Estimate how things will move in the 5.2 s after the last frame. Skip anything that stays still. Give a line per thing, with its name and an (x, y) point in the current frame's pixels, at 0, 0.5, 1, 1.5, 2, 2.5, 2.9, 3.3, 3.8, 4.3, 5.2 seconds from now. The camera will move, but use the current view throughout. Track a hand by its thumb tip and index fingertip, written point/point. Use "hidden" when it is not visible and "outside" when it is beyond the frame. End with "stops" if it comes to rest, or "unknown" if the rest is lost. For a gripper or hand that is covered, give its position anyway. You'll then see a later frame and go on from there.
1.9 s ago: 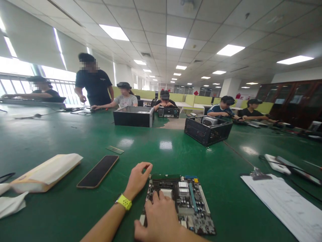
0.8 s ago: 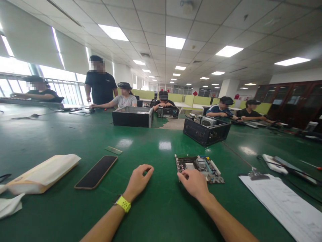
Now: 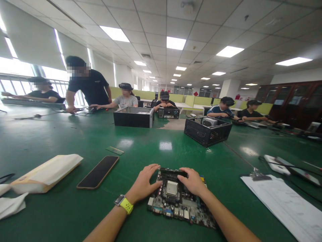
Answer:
black computer motherboard: (182, 196) (178, 208) (177, 208) (177, 208) (177, 208) (178, 208) (178, 207) (183, 197) (215, 166) (214, 165) (182, 198)
left hand: (160, 182)/(161, 167) (157, 179)/(159, 180) (156, 178)/(158, 179) (156, 178)/(158, 179) (156, 178)/(157, 179) (156, 179)/(158, 177) (154, 171)/(155, 169) (153, 170)/(154, 169) (154, 171)/(156, 170) (155, 172)/(156, 172) (159, 182)/(161, 167)
right hand: (179, 176)/(179, 170) (178, 181)/(174, 181) (179, 179)/(175, 181) (179, 178)/(175, 180) (180, 179)/(175, 180) (177, 180)/(175, 175) outside/(147, 200) (151, 225)/(153, 194) (196, 169)/(194, 167) (195, 167)/(198, 168) (181, 172)/(179, 171)

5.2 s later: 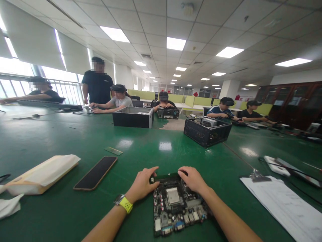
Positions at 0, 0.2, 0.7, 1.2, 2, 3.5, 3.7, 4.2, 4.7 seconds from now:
black computer motherboard: (180, 200) (178, 205) stops
left hand: (157, 183)/(159, 169) (156, 184)/(159, 177) (154, 179)/(157, 180) stops
right hand: (180, 173)/(178, 172) (181, 178)/(178, 178) stops

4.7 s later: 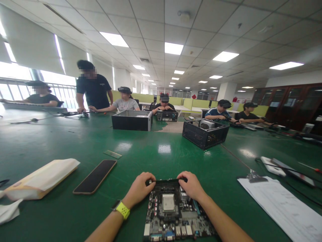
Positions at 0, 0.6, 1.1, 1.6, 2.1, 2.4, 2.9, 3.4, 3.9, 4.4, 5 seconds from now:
black computer motherboard: (178, 207) (177, 207) (178, 207) (177, 207) (180, 205) (194, 183) (211, 169) (180, 197) (179, 201) (177, 206) (177, 206)
left hand: (154, 183)/(155, 184) (154, 183)/(155, 184) (154, 183)/(156, 183) (154, 184)/(156, 182) (153, 176)/(154, 176) (152, 176)/(153, 176) (155, 177)/(156, 179) (159, 185)/(161, 170) (158, 185)/(160, 173) (154, 181)/(156, 182) (152, 182)/(155, 182)
right hand: (181, 181)/(178, 181) (181, 181)/(178, 181) (181, 181)/(177, 180) (169, 189)/(168, 183) outside/(145, 215) (168, 195)/(168, 185) (192, 171)/(197, 176) (163, 194)/(161, 192) (181, 177)/(179, 177) (180, 180)/(177, 180) (180, 180)/(177, 180)

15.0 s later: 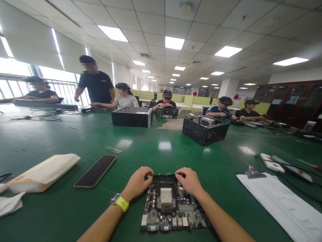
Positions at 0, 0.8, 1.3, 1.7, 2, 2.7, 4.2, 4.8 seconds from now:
black computer motherboard: (175, 200) (176, 200) (194, 171) (207, 157) (195, 172) (178, 194) (175, 201) (174, 200)
left hand: (151, 177)/(153, 177) (149, 170)/(151, 171) (148, 171)/(150, 171) (150, 172)/(152, 172) (153, 173)/(154, 170) (154, 175)/(157, 171) (152, 175)/(154, 176) (151, 176)/(153, 177)
right hand: (177, 175)/(175, 176) (147, 209)/(155, 184) (173, 182)/(174, 171) (194, 165)/(196, 161) (174, 184)/(178, 181) (180, 173)/(177, 172) (179, 176)/(176, 177) (179, 176)/(176, 177)

